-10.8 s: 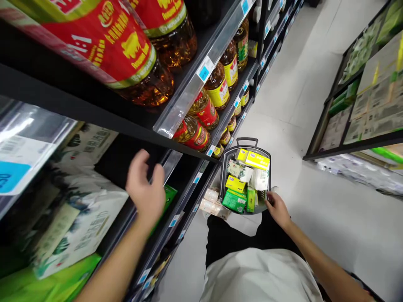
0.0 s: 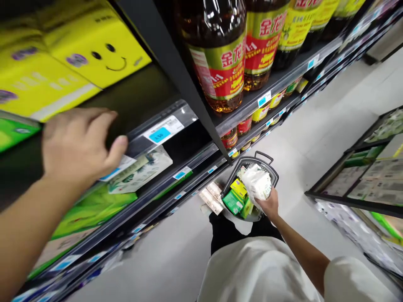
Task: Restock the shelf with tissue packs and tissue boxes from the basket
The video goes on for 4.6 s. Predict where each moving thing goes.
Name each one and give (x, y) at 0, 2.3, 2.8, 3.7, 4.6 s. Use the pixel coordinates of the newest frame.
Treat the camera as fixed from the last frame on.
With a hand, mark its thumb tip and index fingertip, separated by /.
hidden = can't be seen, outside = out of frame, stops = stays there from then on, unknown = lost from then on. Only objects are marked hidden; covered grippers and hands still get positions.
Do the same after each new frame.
white leaf-print tissue pack: (256, 183) (190, 135) (191, 135) (186, 127) hidden
left hand: (126, 138)/(119, 112) (188, 147)/(180, 129) (188, 149)/(180, 126) (180, 139)/(176, 121) unknown
right hand: (256, 197)/(268, 185) (266, 250)/(267, 239) (259, 255)/(259, 245) (260, 258)/(260, 247) (264, 265)/(264, 254)

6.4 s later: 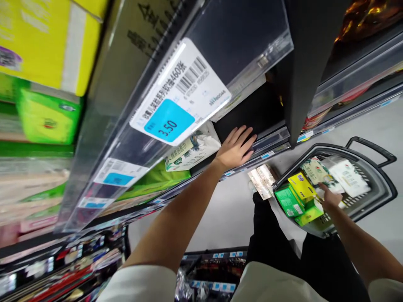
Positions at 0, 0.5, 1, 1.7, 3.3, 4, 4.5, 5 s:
white leaf-print tissue pack: (317, 173) (343, 213) outside outside (248, 116) (234, 124) stops
left hand: (250, 151)/(256, 137) (252, 150)/(257, 135) (277, 210)/(287, 194) (257, 230)/(258, 215) (247, 123)/(238, 108) (262, 202)/(269, 190) (248, 228)/(250, 221) (228, 230)/(229, 226)
right hand: (320, 177)/(312, 179) (350, 224)/(348, 220) outside/(370, 269) outside outside outside/(348, 293) (305, 223)/(310, 221) (300, 212)/(307, 208)

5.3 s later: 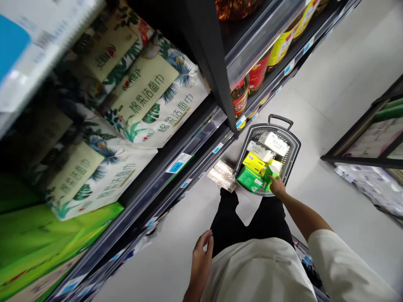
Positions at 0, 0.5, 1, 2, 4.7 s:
green tissue pack: (269, 178) (289, 187) outside hidden hidden
left hand: (212, 235)/(211, 231) (256, 234)/(247, 211) outside/(231, 270) unknown
right hand: (271, 184)/(270, 176) (298, 201)/(289, 187) unknown

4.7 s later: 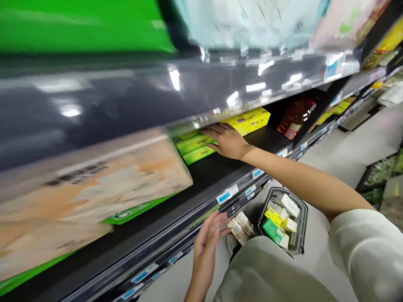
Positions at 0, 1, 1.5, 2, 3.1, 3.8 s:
green tissue pack: (192, 140) hidden hidden hidden (201, 136) (201, 136)
green tissue pack: (273, 231) (273, 231) (269, 234) (273, 231) (274, 225) (216, 159)
left hand: (215, 226)/(217, 211) (271, 273)/(264, 274) unknown

